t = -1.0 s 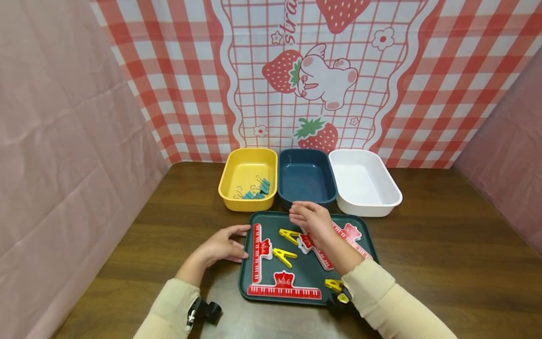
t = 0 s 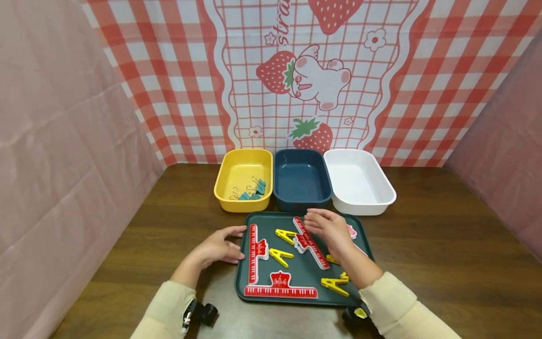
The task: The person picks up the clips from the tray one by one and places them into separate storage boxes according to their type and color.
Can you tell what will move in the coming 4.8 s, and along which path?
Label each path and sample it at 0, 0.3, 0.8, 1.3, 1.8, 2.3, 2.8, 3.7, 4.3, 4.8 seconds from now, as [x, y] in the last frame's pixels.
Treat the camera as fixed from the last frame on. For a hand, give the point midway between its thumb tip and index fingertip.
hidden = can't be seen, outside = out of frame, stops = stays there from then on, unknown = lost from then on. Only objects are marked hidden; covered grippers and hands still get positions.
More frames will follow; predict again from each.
red piano-key music clip: [351, 234] [351, 234] [351, 234] [351, 234] [351, 234] [344, 237] [340, 242] [337, 243] [333, 235] [330, 226]
right hand: [313, 212] [319, 213] [327, 215] [335, 222] [346, 224] [355, 221] [347, 231] [345, 227] [342, 220] [343, 212]

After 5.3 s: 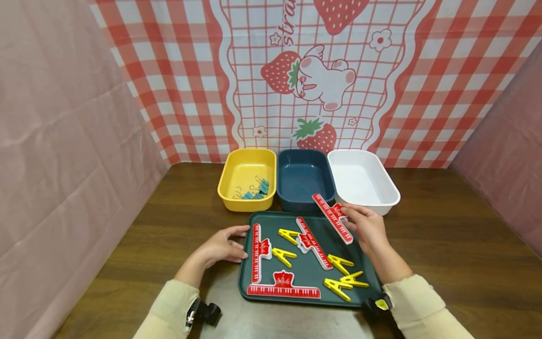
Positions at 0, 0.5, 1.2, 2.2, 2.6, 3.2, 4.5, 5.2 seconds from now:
red piano-key music clip: [334, 217] [329, 210] [325, 202] [315, 193] [312, 190] [306, 186] stops
right hand: [345, 205] [341, 201] [337, 194] [328, 184] [324, 181] [317, 177] [323, 184] [322, 198]

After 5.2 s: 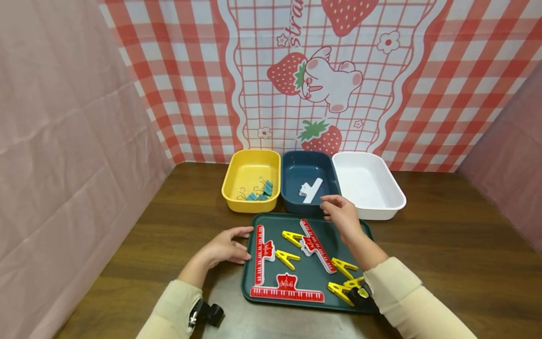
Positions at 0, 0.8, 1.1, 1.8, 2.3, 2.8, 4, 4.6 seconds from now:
red piano-key music clip: [315, 245] [315, 245] [315, 245] [315, 246] [317, 245] [317, 244] [312, 232] [310, 226]
right hand: [327, 201] [317, 227] [314, 238] [314, 246] [316, 243] [317, 241] [312, 228] [310, 222]

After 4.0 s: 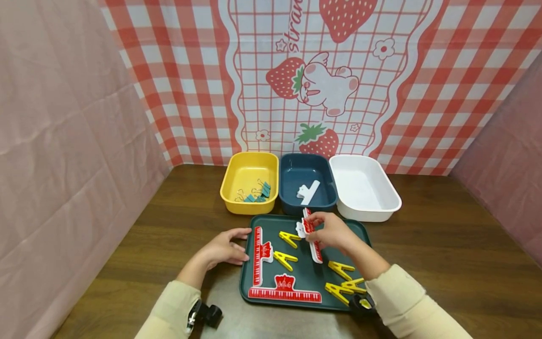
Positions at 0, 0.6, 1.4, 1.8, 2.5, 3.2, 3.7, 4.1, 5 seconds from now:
red piano-key music clip: [310, 233] [308, 227] [312, 210] [314, 200] [314, 191] [316, 186] [314, 184] [308, 186] [312, 193]
right hand: [310, 229] [308, 223] [312, 207] [315, 199] [316, 188] [319, 180] stops

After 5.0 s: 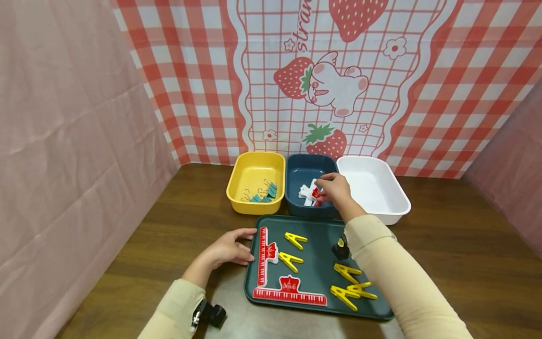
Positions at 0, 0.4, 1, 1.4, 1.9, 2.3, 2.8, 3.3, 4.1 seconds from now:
right hand: [323, 180] [321, 182] [318, 189] [314, 192] [303, 202] [295, 210] [284, 223] [275, 241] [274, 255]

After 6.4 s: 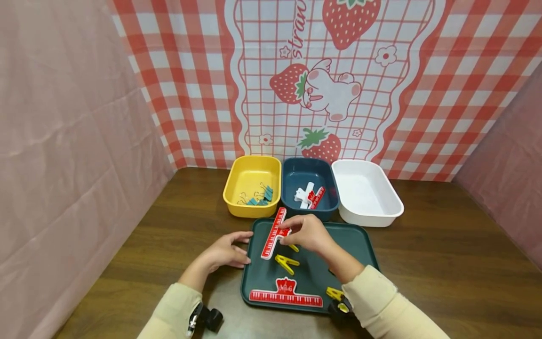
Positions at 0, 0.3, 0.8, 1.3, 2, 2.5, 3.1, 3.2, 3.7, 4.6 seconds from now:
red piano-key music clip: [276, 234] [280, 228] [292, 219] [299, 212] [306, 205] [309, 198] [313, 192] [312, 192] [310, 190] [318, 199]
right hand: [284, 234] [289, 229] [300, 219] [308, 214] [314, 205] [316, 200] [319, 193] [319, 193] [318, 190] [322, 187]

